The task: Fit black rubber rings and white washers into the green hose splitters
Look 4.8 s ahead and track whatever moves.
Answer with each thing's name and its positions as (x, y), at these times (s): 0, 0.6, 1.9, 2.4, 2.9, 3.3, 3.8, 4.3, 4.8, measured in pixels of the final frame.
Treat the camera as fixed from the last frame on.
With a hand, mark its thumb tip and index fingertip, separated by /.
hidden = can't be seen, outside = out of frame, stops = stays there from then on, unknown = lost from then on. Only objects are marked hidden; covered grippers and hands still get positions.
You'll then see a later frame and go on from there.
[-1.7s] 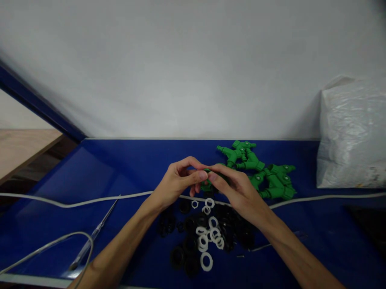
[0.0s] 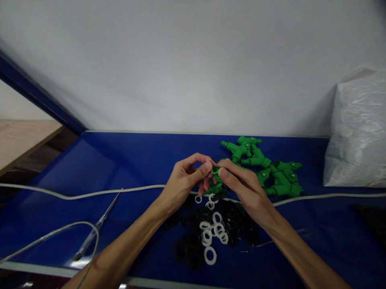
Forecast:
green Y-shaped hose splitter: (215, 180) (213, 179) (209, 177) (211, 174) (211, 178) (219, 172) (213, 178) stops
thin black rubber O-ring: hidden hidden hidden hidden (203, 172) (217, 162) (213, 163) (214, 166) (212, 167)
left hand: (215, 164)/(213, 168) (214, 162)/(217, 168) (194, 187)/(194, 179) (182, 224)/(188, 221) (201, 174)/(199, 171) (215, 164)/(213, 161) (215, 164)/(216, 165) (215, 169)/(211, 168) (213, 168)/(205, 173)
right hand: (218, 171)/(210, 186) (216, 173)/(212, 187) (206, 187)/(204, 178) (208, 184)/(204, 166) (204, 187)/(201, 178) (210, 180)/(201, 172) (214, 168)/(201, 173) (212, 170)/(200, 167) (211, 171)/(199, 170)

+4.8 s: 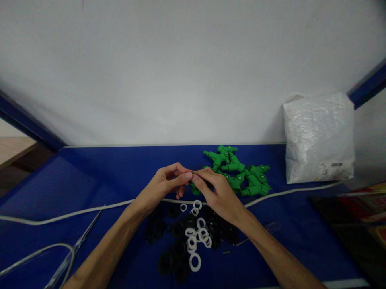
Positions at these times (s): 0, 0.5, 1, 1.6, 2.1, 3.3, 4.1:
left hand: (193, 175)/(187, 180) (192, 175)/(187, 181) (189, 175)/(184, 183) (190, 173)/(204, 174) (190, 173)/(200, 176) (189, 173)/(197, 170) (191, 170)/(199, 168)
right hand: (192, 178)/(182, 178) (192, 179)/(185, 185) (193, 180)/(187, 191) (196, 177)/(184, 175) (195, 179)/(183, 174) (197, 179)/(187, 187) (196, 178)/(185, 183)

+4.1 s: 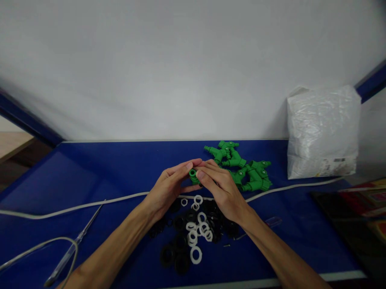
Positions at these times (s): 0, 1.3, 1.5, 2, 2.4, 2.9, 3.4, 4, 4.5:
green Y-shaped hose splitter: (194, 176) (184, 173) (180, 170) (185, 164) (185, 163) (178, 160) (170, 169) (171, 171) (174, 171)
small white washer: (198, 200) (198, 200) (198, 200) (198, 200) (198, 200) (198, 200) (197, 199) (195, 199) (200, 169)
left hand: (192, 164)/(200, 163) (180, 154)/(186, 158) (177, 152)/(182, 152) (175, 150)/(191, 151) (178, 152)/(190, 160) (172, 151)/(183, 151) (170, 158)/(185, 152) stops
right hand: (197, 172)/(186, 178) (197, 166)/(188, 164) (188, 179)/(183, 166) (193, 172)/(191, 165) (188, 176)/(185, 172) (191, 191)/(193, 195) (195, 199)/(195, 201) (193, 198)/(195, 199) (198, 168)/(197, 168)

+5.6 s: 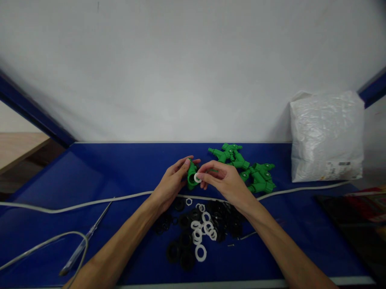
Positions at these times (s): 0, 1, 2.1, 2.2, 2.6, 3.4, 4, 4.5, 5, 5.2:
green Y-shaped hose splitter: (192, 173) (195, 168) (197, 162) stops
small white washer: (197, 177) (198, 175) (199, 169) (199, 170) (199, 170) (197, 170) (196, 169) stops
left hand: (192, 160)/(196, 158) (192, 160)/(194, 154) (201, 173)/(202, 165) (201, 173)/(202, 166) (199, 174)/(201, 168) (198, 173)/(200, 163) (196, 171)/(198, 160) (198, 168)/(197, 159) stops
right hand: (196, 175)/(199, 175) (196, 173)/(195, 160) (199, 171)/(204, 169) (198, 171)/(203, 169) (198, 172)/(204, 173) (198, 174)/(202, 168) (198, 175)/(198, 166) (198, 172)/(200, 162) stops

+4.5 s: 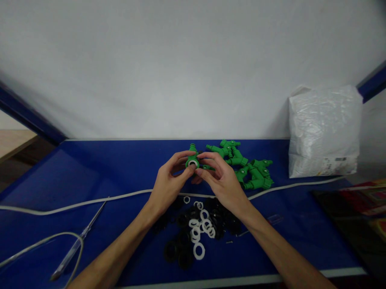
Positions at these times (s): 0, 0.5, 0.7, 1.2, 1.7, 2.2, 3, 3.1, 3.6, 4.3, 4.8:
small white washer: (192, 164) (193, 165) (192, 164) (192, 165) (201, 163) (203, 165) (204, 169) (204, 169) hidden hidden hidden
left hand: (196, 165)/(195, 156) (197, 166)/(195, 156) (197, 165)/(196, 155) (196, 165)/(197, 159) (204, 174)/(203, 155) (204, 176)/(204, 158) (205, 178)/(206, 160) (205, 178)/(207, 160) (204, 177)/(205, 161) (204, 176)/(204, 160) (201, 173)/(204, 162)
right hand: (195, 170)/(198, 159) (195, 171)/(200, 161) (195, 171)/(200, 160) (194, 172)/(201, 165) (202, 163)/(206, 159) (203, 165)/(207, 166) (200, 170)/(210, 166) (200, 170)/(210, 166) (201, 166)/(210, 167) stops

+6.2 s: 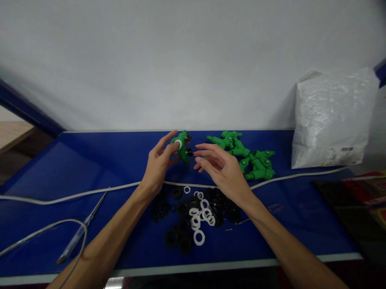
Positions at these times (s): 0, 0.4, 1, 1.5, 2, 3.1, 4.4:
green Y-shaped hose splitter: (182, 146) (174, 149) (174, 149) (175, 149) (180, 150) (183, 150) (181, 159)
small white washer: (178, 144) (177, 145) (175, 145) (174, 145) (186, 150) hidden hidden
black threaded adapter ring: (177, 193) (177, 193) (178, 193) (184, 173) (196, 155) (190, 156) (186, 158)
left hand: (180, 142)/(178, 132) (176, 139)/(179, 142) (180, 144)/(181, 142) (168, 134)/(185, 141) (181, 141)/(187, 138) (190, 146)/(190, 141) (188, 147)/(192, 149)
right hand: (197, 159)/(195, 149) (179, 196)/(174, 188) (180, 200)/(175, 193) (187, 180)/(182, 171) (195, 161)/(195, 152) (194, 165)/(190, 154) (190, 168)/(187, 156)

